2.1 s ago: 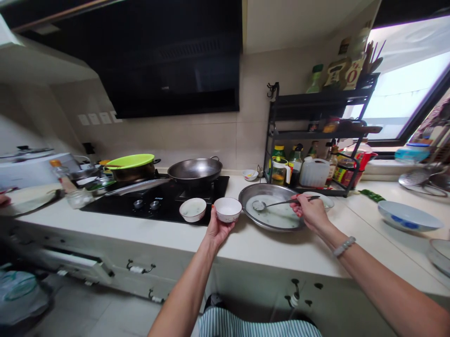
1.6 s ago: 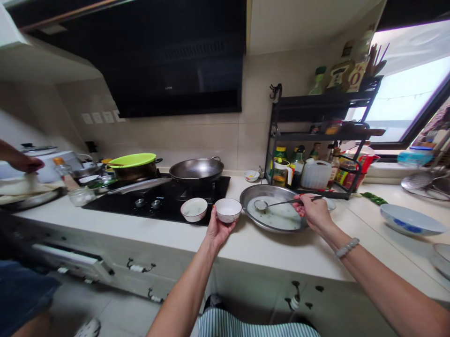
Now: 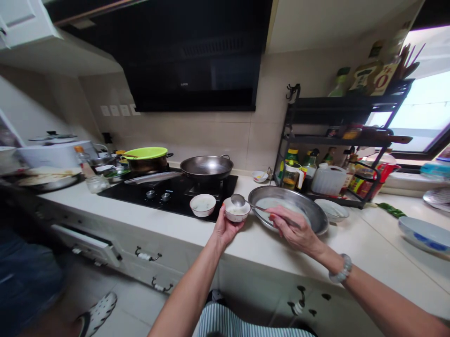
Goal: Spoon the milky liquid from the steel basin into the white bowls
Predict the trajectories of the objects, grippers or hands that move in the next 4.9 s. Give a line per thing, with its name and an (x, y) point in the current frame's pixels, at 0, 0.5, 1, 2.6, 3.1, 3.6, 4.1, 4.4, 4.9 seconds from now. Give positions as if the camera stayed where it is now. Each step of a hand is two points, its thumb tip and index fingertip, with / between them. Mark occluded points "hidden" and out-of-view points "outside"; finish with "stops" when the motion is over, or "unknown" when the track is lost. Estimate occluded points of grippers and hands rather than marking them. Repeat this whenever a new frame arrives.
steel ladle with dark handle: (259, 209) (295, 204) (302, 215) hidden (308, 206) (295, 205) stops
right hand: (271, 216)/(266, 212) (319, 198)/(320, 206) (321, 211)/(323, 213) unknown

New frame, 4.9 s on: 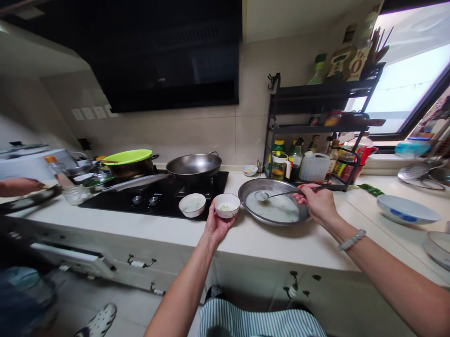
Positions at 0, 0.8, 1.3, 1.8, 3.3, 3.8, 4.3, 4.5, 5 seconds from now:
right hand: (297, 186)/(299, 187) (299, 188)/(300, 188) (299, 188)/(300, 187) (297, 185)/(300, 185) (290, 190)/(293, 192) (289, 194)/(291, 195) (295, 193)/(299, 192) stops

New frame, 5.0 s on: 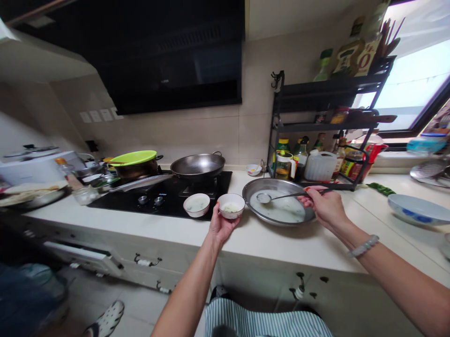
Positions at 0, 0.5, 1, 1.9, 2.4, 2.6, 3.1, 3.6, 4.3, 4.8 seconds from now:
steel ladle with dark handle: (289, 195) (290, 196) (291, 196) (289, 193) (262, 187) (255, 195) (264, 199) (285, 199) (292, 198) (293, 198)
right hand: (302, 190)/(306, 189) (301, 190)/(303, 191) (305, 190)/(307, 190) (305, 186)/(304, 185) (276, 177)/(279, 178) (263, 191)/(262, 191) (276, 196)/(277, 196) (293, 195)/(295, 195) (304, 192)/(308, 193) (308, 192)/(309, 193)

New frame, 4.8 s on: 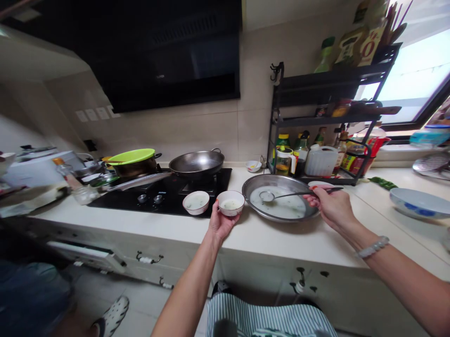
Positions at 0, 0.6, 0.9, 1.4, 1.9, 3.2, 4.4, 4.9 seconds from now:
steel ladle with dark handle: (293, 194) (293, 194) (293, 194) (293, 194) (292, 186) (257, 200) (291, 197) (292, 194)
right hand: (309, 187)/(310, 188) (307, 188)/(310, 189) (307, 188)/(309, 188) (306, 187)/(310, 188) (307, 180)/(308, 179) (270, 203)/(266, 201) (304, 189)/(308, 191) (307, 189)/(309, 190)

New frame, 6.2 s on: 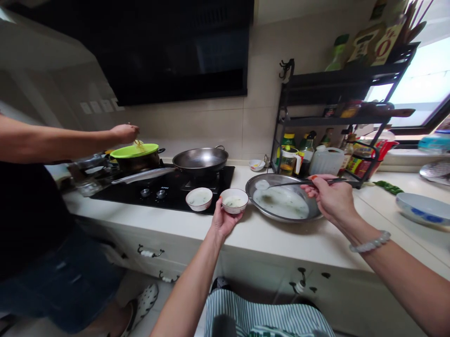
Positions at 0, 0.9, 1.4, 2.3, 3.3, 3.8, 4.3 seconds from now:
steel ladle with dark handle: (292, 183) (271, 194) (284, 197) (296, 195) (301, 191) (279, 181) (260, 200)
right hand: (309, 179)/(311, 178) (286, 195)/(284, 193) (290, 194)/(290, 195) (308, 190)/(310, 190) (317, 186)/(317, 185) (292, 171)/(296, 173) (273, 212)/(267, 207)

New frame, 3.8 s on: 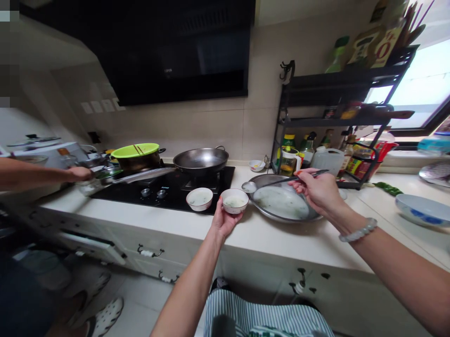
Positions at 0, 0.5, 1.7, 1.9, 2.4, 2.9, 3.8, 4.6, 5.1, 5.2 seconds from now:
steel ladle with dark handle: (279, 182) (261, 200) (295, 194) (296, 194) (307, 197) (312, 199) (302, 190) (286, 179) (264, 190) (263, 191)
right hand: (293, 172)/(296, 174) (273, 212)/(268, 207) (309, 190)/(312, 189) (310, 190)/(313, 190) (321, 195)/(322, 193) (327, 196)/(329, 195) (320, 185)/(321, 185) (303, 172)/(306, 171) (276, 201)/(272, 195) (277, 208)/(271, 202)

